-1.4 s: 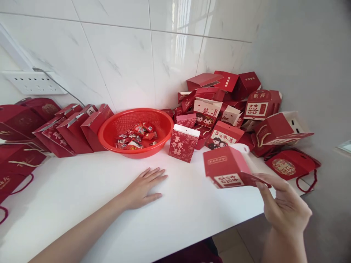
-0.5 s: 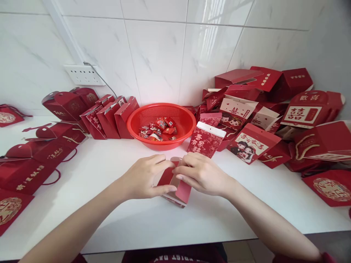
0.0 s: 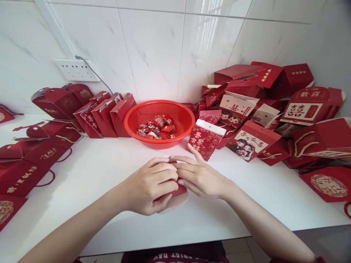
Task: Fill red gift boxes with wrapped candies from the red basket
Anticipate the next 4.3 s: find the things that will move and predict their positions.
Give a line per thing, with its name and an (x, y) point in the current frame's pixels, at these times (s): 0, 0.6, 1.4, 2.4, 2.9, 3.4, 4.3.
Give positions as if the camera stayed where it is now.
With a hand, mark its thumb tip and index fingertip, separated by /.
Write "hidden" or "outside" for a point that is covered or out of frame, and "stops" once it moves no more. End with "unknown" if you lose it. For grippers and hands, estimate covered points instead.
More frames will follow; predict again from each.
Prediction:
red gift box with rounded flaps: (174, 193) (150, 174) (160, 180) (170, 172) (171, 171) (173, 175) (171, 166)
left hand: (171, 192)/(178, 191) (139, 182)/(145, 189) (145, 179)/(156, 175) (168, 185)/(157, 179) (167, 188)/(165, 172) (170, 192)/(171, 160) (168, 192)/(164, 148)
right hand: (180, 180)/(173, 179) (166, 166)/(155, 171) (186, 176)/(179, 175) (177, 186)/(175, 184) (176, 189)/(172, 165) (176, 191)/(179, 151) (172, 186)/(178, 142)

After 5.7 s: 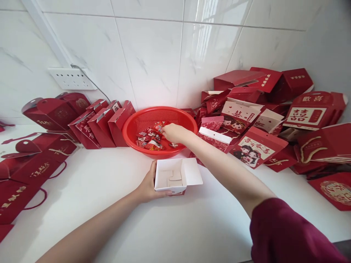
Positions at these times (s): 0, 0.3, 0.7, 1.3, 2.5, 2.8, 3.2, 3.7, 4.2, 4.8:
red candy packet with gold emblem: hidden (167, 137) (159, 127) (172, 144) (166, 183) (168, 182) (168, 183) (167, 182) (169, 183) (170, 188)
left hand: (172, 194)/(167, 163) (172, 196)/(167, 163) (172, 197)/(168, 165) (173, 196)/(169, 163) (174, 200)/(170, 164) stops
right hand: (164, 136)/(166, 137) (161, 141)/(163, 138) (159, 135)/(160, 127) (170, 149)/(167, 146) (179, 190)/(180, 196) (179, 184)/(177, 190) (176, 186)/(167, 192) (179, 190)/(172, 201) (178, 183)/(177, 192) (177, 183)/(175, 184)

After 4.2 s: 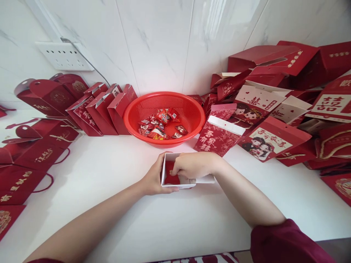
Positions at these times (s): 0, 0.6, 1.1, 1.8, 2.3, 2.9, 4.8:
red gift box with rounded flaps: (178, 172) (178, 172) (186, 179) (186, 179) (186, 179) (182, 178) (176, 174)
red candy packet with gold emblem: (172, 173) (173, 178) (194, 150) (176, 147) (173, 147) (181, 157) (171, 176)
left hand: (178, 192)/(175, 156) (179, 192)/(175, 155) (151, 144)/(151, 149) (165, 135)/(174, 135) (159, 136)/(163, 136) (181, 196)/(171, 151) (172, 188)/(171, 155)
right hand: (181, 174)/(180, 183) (180, 173)/(178, 174) (204, 152)/(200, 146) (184, 136)/(190, 143) (178, 152)/(178, 137) (186, 161)/(183, 158) (175, 152)/(166, 157)

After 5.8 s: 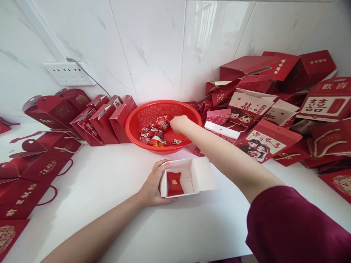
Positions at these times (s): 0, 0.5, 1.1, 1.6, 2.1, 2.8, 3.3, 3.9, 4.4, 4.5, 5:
red candy with white patterned label: hidden (183, 174) (188, 185) (189, 188) (184, 179) stops
small red candy with yellow lettering: hidden hidden hidden hidden hidden hidden hidden (167, 124) (178, 162) (180, 166) (181, 167)
left hand: (176, 200)/(173, 165) (178, 201)/(175, 164) (179, 202)/(176, 164) (179, 203)/(177, 164) (178, 203)/(175, 164) (177, 192)/(170, 160) (177, 195)/(170, 161) (177, 194)/(171, 161) stops
right hand: (175, 129)/(174, 126) (190, 177)/(182, 178) (189, 178)/(185, 183) (190, 183)/(191, 191) (184, 173)/(180, 181) (165, 134)/(167, 131) (170, 132)/(171, 129) (171, 124)/(170, 125) (182, 159)/(182, 162) (183, 157)/(182, 161) (184, 170)/(182, 174)

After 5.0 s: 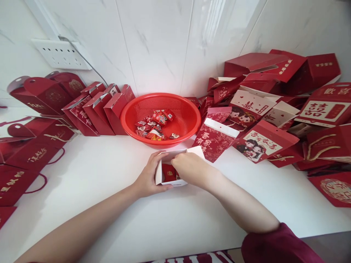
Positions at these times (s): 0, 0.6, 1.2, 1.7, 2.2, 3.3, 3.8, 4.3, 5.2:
red gift box with rounded flaps: (172, 169) (175, 174) (179, 181) (179, 199) (180, 193) (183, 191) (184, 192) (175, 187) (93, 164)
left hand: (172, 188)/(168, 154) (164, 192)/(165, 153) (142, 166)/(157, 160) (156, 171)/(165, 168) (166, 195)/(179, 175) (167, 178)/(170, 164) (164, 184)/(173, 172) (176, 201)/(180, 177) (100, 167)/(93, 152)
right hand: (179, 166)/(177, 170) (198, 149)/(186, 151) (198, 186)/(195, 152) (197, 207)/(185, 187) (192, 188)/(186, 180) (202, 208)/(198, 199) (190, 189)/(184, 168) (178, 186)/(178, 163) (178, 208)/(166, 186)

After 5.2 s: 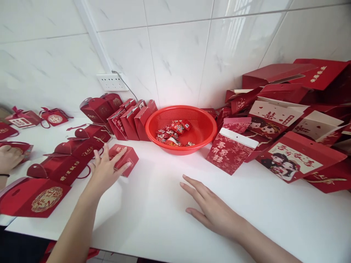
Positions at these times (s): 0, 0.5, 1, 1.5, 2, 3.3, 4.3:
red gift box with rounded flaps: (124, 159) (119, 156) (77, 120) (86, 121) hidden (102, 108) (102, 108)
left hand: (128, 162)/(125, 150) (118, 161)/(119, 148) (80, 120)/(67, 108) (93, 122)/(81, 116) unknown
right hand: (190, 210)/(180, 186) (189, 210)/(179, 187) (191, 210)/(179, 189) (191, 203)/(181, 185) (191, 202)/(182, 185) (201, 188)/(192, 177) outside

